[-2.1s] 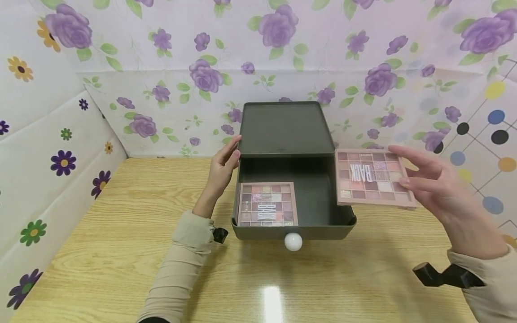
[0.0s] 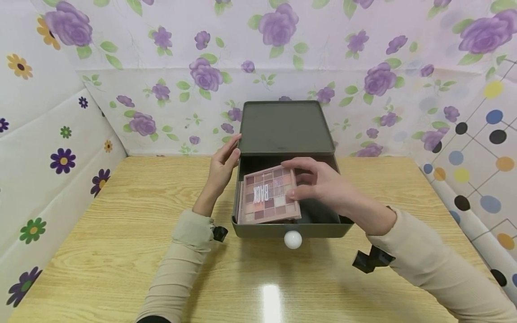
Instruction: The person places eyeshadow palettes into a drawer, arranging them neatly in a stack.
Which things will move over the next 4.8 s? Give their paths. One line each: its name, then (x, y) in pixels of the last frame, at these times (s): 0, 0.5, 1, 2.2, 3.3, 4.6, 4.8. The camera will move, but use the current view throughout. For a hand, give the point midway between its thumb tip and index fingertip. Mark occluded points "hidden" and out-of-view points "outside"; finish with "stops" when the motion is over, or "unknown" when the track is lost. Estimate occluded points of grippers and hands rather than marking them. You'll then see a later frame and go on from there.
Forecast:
pink eyeshadow palette: (271, 195) (267, 199) (267, 200) (267, 200) (269, 196) (268, 179) (269, 174)
dark green drawer with white knob: (292, 199) (292, 199) (292, 199) (292, 199) (293, 195) (292, 182) (292, 179)
right hand: (282, 181) (284, 185) (290, 185) (288, 244) (290, 234) (289, 213) (289, 210)

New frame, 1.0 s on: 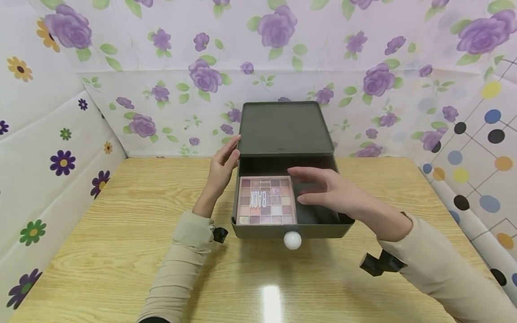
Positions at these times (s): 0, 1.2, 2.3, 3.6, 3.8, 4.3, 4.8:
pink eyeshadow palette: (267, 201) (267, 201) (268, 197) (268, 179) (268, 175) (266, 163) hidden
dark green drawer with white knob: (292, 200) (292, 200) (293, 196) (291, 182) (291, 180) (288, 171) (286, 164)
right hand: (289, 186) (288, 244) (289, 235) (288, 214) (289, 211) (285, 196) (282, 180)

